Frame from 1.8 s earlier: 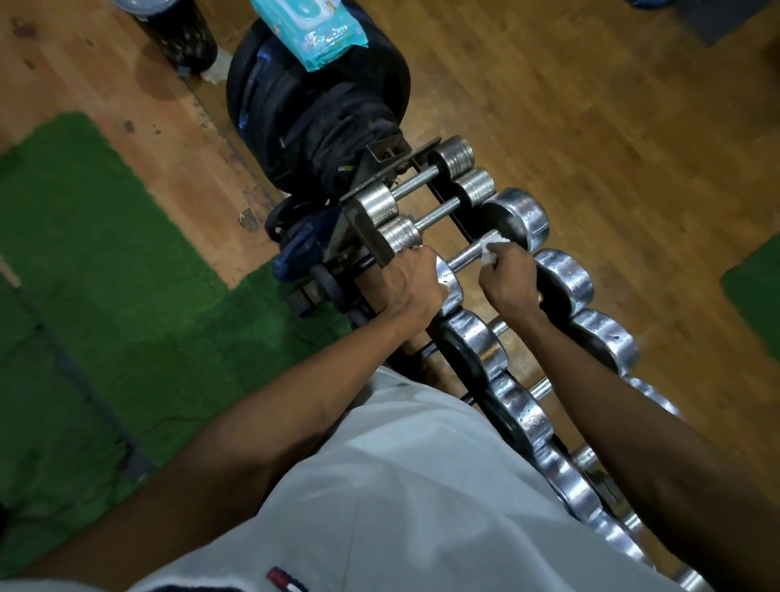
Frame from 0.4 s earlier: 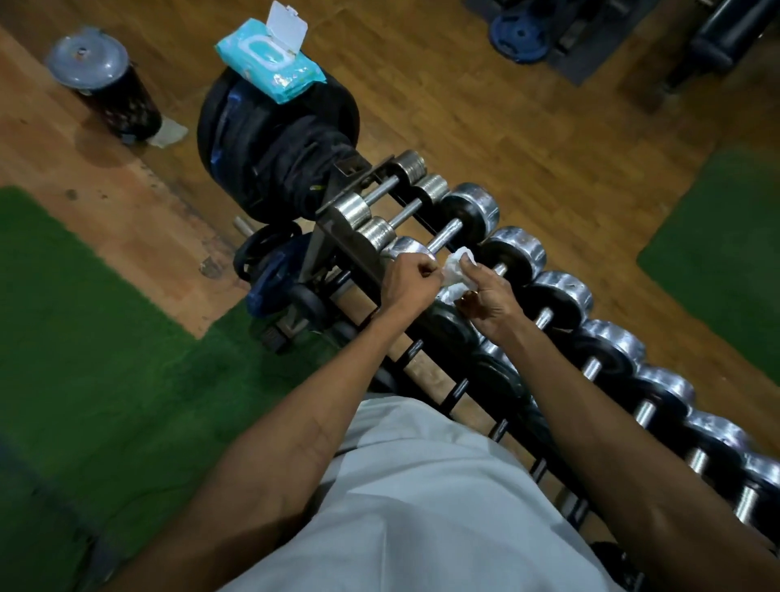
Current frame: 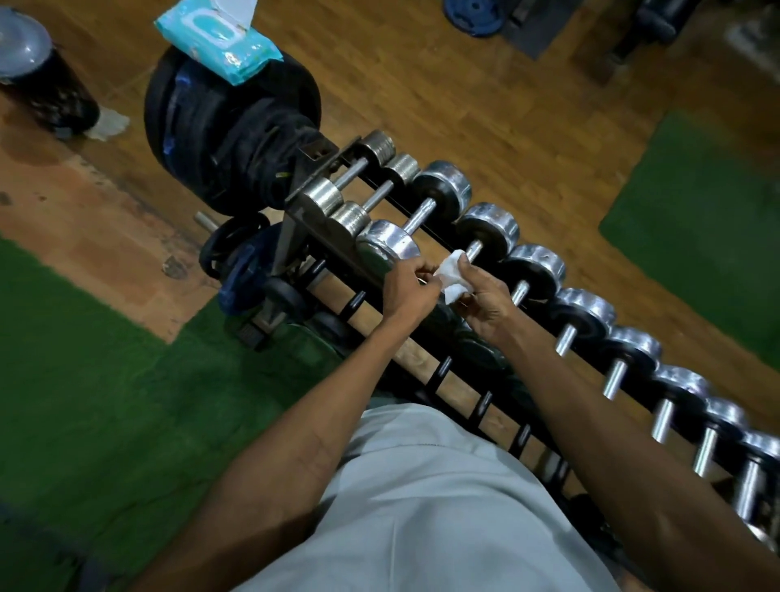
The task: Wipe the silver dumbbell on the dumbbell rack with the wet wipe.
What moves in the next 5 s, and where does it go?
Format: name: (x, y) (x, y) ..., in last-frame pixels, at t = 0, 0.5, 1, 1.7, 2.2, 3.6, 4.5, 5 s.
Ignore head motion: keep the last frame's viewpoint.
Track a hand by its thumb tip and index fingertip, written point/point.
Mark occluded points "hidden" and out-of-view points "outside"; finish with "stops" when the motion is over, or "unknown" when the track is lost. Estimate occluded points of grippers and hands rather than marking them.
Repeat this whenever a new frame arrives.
white wet wipe: (452, 276) (475, 283) (472, 295) (474, 266) (457, 270) (460, 256) (478, 237) (450, 271)
left hand: (442, 278)/(438, 275) (459, 275)/(461, 280) (451, 293)/(453, 284) (471, 284)/(452, 284) (469, 303)/(446, 280) (467, 303)/(446, 281) (462, 303)/(441, 279) (463, 306)/(445, 285)
right hand: (456, 259)/(446, 272) (475, 288)/(484, 285) (484, 299)/(475, 286) (476, 271)/(476, 262) (468, 288)/(443, 275) (477, 257)/(461, 258) (482, 287)/(473, 242) (476, 288)/(444, 257)

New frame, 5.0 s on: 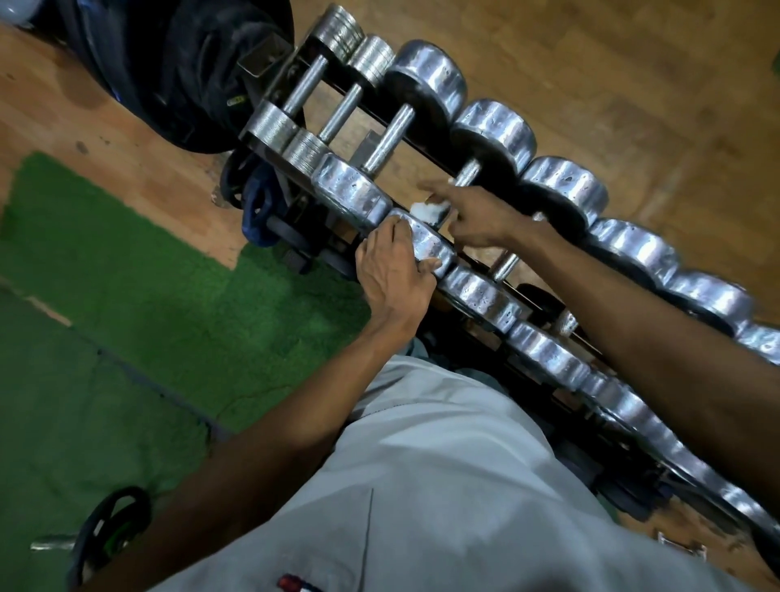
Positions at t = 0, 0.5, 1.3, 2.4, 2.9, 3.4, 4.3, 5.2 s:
white wet wipe: (428, 212) (452, 184) (473, 166) (444, 222) (450, 218) (473, 185) (448, 224) (503, 244)
left hand: (435, 263)/(408, 240) (434, 262)/(408, 240) (437, 262)/(411, 247) (437, 262)/(408, 243) (437, 261)/(405, 233) (439, 286)/(398, 226) (445, 278)/(401, 223) (485, 298)/(449, 259)
right hand: (461, 233)/(421, 193) (483, 242)/(433, 192) (485, 236)/(464, 169) (452, 213)/(462, 219) (449, 217)/(445, 216) (480, 176)/(475, 173) (450, 233)/(457, 230) (514, 255)/(514, 236)

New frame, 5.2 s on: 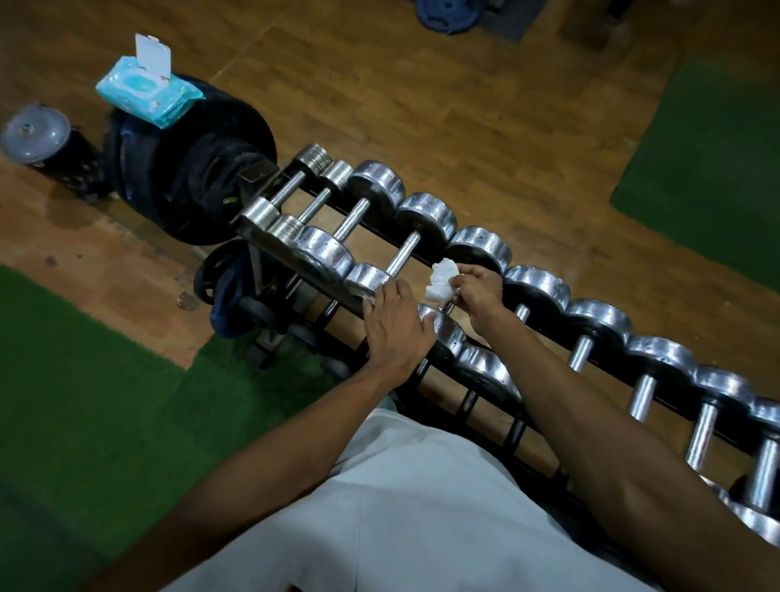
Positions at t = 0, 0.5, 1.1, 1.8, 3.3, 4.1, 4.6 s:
white wet wipe: (442, 281) (448, 294) (467, 299) (450, 305) hidden (444, 294) (465, 272)
left hand: (433, 313)/(403, 287) (435, 345)/(427, 327) (446, 338)/(432, 335) (449, 332)/(435, 333) (451, 332)/(430, 331) (449, 334)/(437, 335) (448, 332)/(437, 334)
right hand: (452, 288)/(450, 274) (456, 304)/(456, 291) (478, 308)/(478, 293) (464, 310)/(451, 301) (465, 318)/(451, 316) (457, 295)/(460, 292) (473, 281)/(487, 274)

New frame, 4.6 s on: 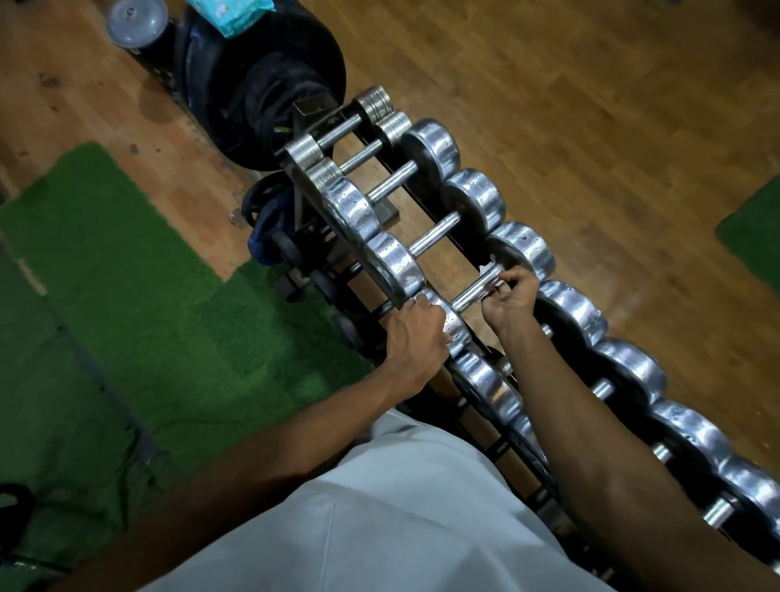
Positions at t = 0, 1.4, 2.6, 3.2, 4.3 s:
white wet wipe: (490, 273) hidden (462, 292) (471, 298) (496, 362)
left hand: (449, 333)/(432, 333) (447, 336)/(431, 337) (434, 337)/(431, 334) (450, 335)/(428, 331) (504, 393)/(446, 320)
right hand: (497, 286)/(513, 283) (478, 282)/(485, 286) (462, 297)/(463, 290) (487, 272)/(471, 291) (501, 378)/(494, 367)

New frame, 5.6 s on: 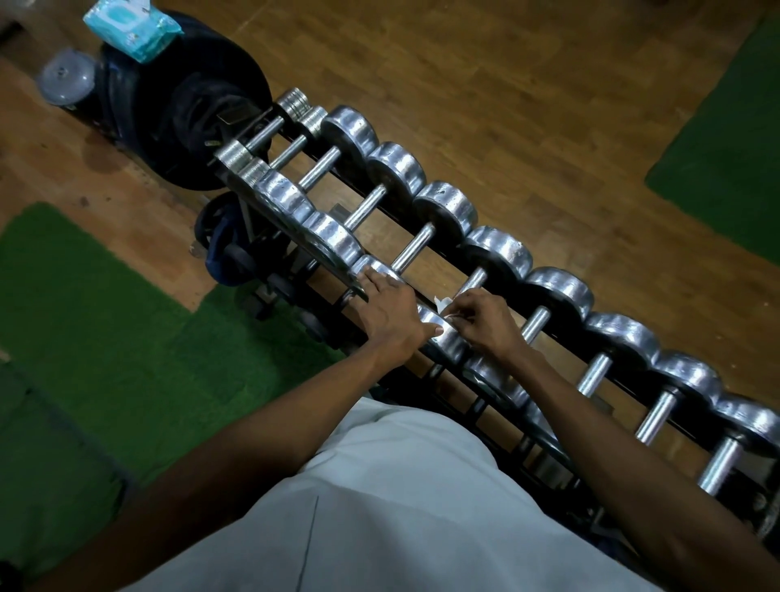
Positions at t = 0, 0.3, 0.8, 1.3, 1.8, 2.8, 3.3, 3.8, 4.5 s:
white wet wipe: (444, 305) (449, 300) (458, 292) (485, 291) (448, 305) (458, 291) (463, 284) (474, 273) (470, 291)
left hand: (442, 330)/(385, 277) (442, 331)/(387, 280) (442, 330)/(393, 292) (443, 330)/(388, 283) (443, 329)/(387, 280) stops
right hand: (450, 320)/(445, 314) (463, 327)/(459, 337) (468, 314)/(460, 295) (484, 282)/(492, 286) (448, 313)/(447, 311) (463, 273)/(468, 280) (456, 280)/(470, 275) (474, 285)/(488, 277) (472, 276)/(462, 278)

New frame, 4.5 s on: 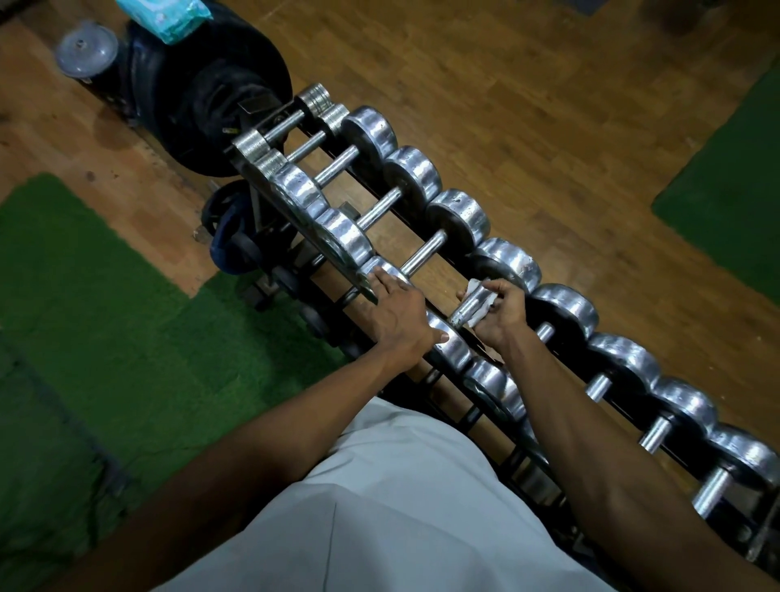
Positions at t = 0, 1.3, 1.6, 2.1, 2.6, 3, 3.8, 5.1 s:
white wet wipe: (478, 302) (479, 329) (492, 338) (493, 354) (523, 365) (556, 366) (505, 362) (531, 375)
left hand: (448, 339)/(394, 280) (445, 341)/(432, 319) (452, 349)/(443, 331) (449, 358)/(442, 348) (474, 377)/(464, 366) (531, 399)/(504, 382) (512, 412)/(505, 380) (513, 416)/(502, 380)
right hand: (481, 287)/(470, 288) (491, 317)/(487, 321) (517, 331)/(507, 334) (524, 343)/(515, 346) (551, 348)/(541, 350) (572, 352)/(569, 348) (513, 377)/(510, 368) (533, 396)/(533, 393)

